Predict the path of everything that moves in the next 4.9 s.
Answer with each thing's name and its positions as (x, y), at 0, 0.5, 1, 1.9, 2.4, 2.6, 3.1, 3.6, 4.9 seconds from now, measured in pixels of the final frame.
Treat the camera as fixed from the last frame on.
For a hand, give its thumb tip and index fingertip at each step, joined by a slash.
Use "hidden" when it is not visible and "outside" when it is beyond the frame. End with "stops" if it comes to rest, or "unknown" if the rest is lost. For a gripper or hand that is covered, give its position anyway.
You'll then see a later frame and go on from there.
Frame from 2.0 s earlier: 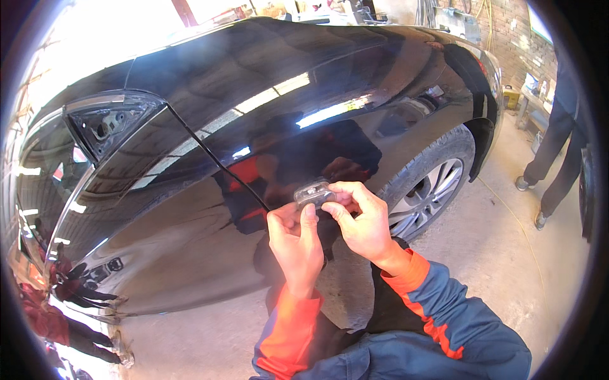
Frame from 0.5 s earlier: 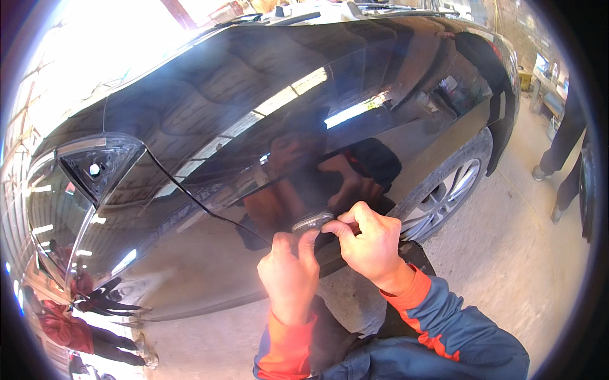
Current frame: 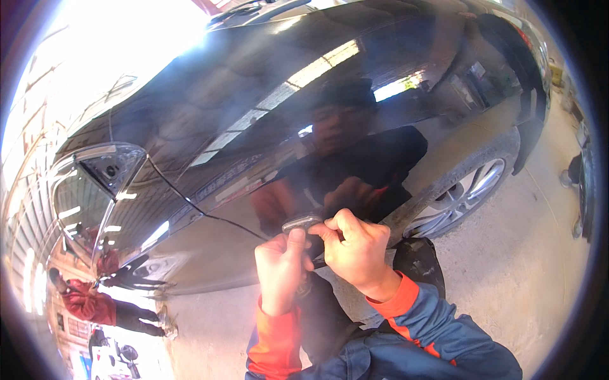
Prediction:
bunch of keys with brass fob: (304, 283) (300, 282) (305, 278) hidden hidden hidden hidden hidden (325, 302)
left hand: (297, 228)/(307, 247) (289, 227)/(302, 247) (296, 222)/(293, 247) (294, 233)/(281, 219) (292, 233)/(281, 222) (288, 233)/(277, 224) (277, 236)/(269, 235) (289, 234)/(276, 224) (330, 305)/(321, 297)
right hand: (319, 224)/(333, 230) (325, 264)/(334, 264) (347, 303)/(352, 301) (344, 301)/(350, 300) (344, 304)/(348, 304) (343, 306)/(347, 306) (343, 309)/(346, 308) (345, 304)/(349, 303) (352, 289)/(354, 286)

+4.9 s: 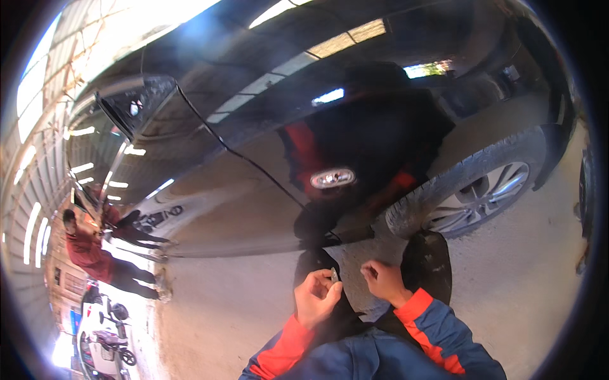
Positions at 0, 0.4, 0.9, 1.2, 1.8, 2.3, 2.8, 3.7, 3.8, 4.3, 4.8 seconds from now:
bunch of keys with brass fob: (333, 279) (344, 299) (346, 305) (348, 308) stops
left hand: (338, 284)/(330, 274) (348, 276)/(352, 279) (354, 280)/(360, 284) stops
right hand: (362, 272)/(364, 270) (349, 213)/(347, 199) (348, 189)/(338, 173) (349, 184)/(336, 172) (348, 182)/(334, 175) (346, 184)/(334, 180) (344, 183)/(335, 182) (359, 187)/(347, 168) (356, 187)/(340, 170) (367, 184)/(357, 163) (363, 181)/(359, 166)

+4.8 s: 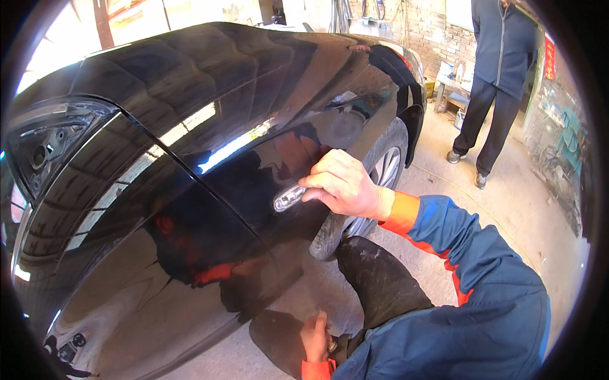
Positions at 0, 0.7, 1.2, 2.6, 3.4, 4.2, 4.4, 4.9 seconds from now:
right hand: (306, 198)/(306, 182) (289, 212)/(288, 196) (294, 208)/(289, 197) (289, 211)/(293, 207) (283, 206)/(285, 209) (282, 205)/(285, 206) (281, 203)/(284, 208) (307, 290)/(298, 273)

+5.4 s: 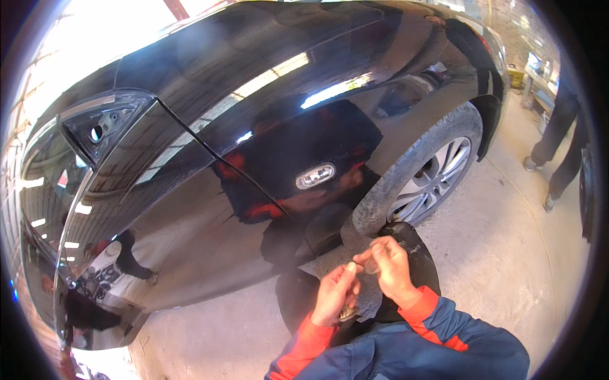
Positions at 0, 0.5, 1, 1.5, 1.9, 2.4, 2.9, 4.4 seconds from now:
bunch of keys with brass fob: (348, 306) (326, 241) (331, 231) (325, 233) (323, 237) (320, 240) (334, 228) (349, 227)
left hand: (346, 263)/(357, 273) (316, 182)/(325, 196) (316, 177)/(321, 192) (315, 180)/(318, 194) (315, 182)/(318, 194) (311, 184)/(314, 198) (313, 176)/(322, 190) (312, 176)/(338, 191)
right hand: (375, 246)/(371, 248) (368, 260)/(365, 266) (363, 266)/(362, 271) stops

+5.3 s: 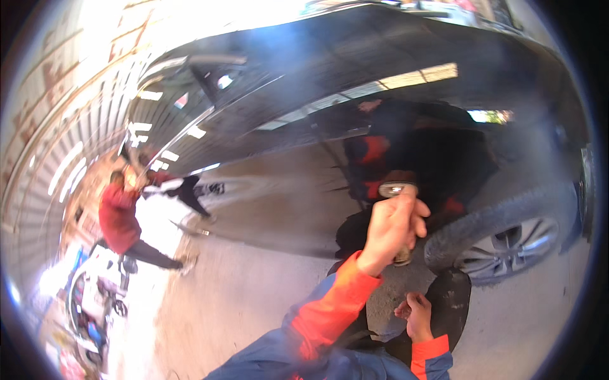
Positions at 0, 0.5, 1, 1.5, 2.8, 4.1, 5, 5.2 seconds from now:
bunch of keys with brass fob: (402, 254) (406, 251) (396, 271) hidden (381, 249) (384, 252) (381, 254) (378, 252)
left hand: (407, 189)/(422, 214) (411, 181)/(426, 210) (414, 210)/(420, 209) (409, 223)/(410, 243) (379, 187)/(394, 198) stops

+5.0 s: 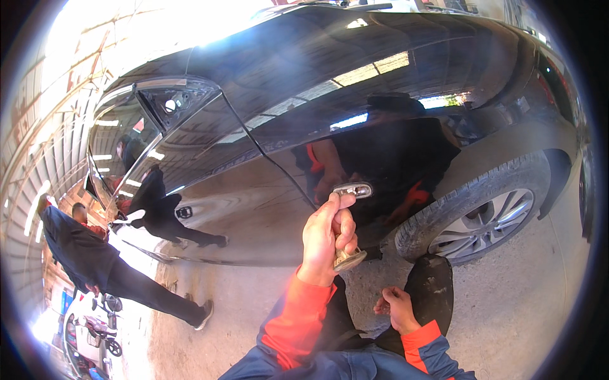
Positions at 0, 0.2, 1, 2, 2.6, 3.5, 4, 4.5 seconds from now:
bunch of keys with brass fob: (347, 257) (344, 255) (334, 254) (348, 252) (356, 252) hidden hidden hidden
left hand: (329, 194)/(353, 198) (332, 192)/(353, 199) (337, 192)/(351, 203) (353, 189)/(361, 204) (354, 192)/(360, 201) (352, 191)/(348, 187) (336, 204)/(330, 203) (346, 198)/(341, 186)

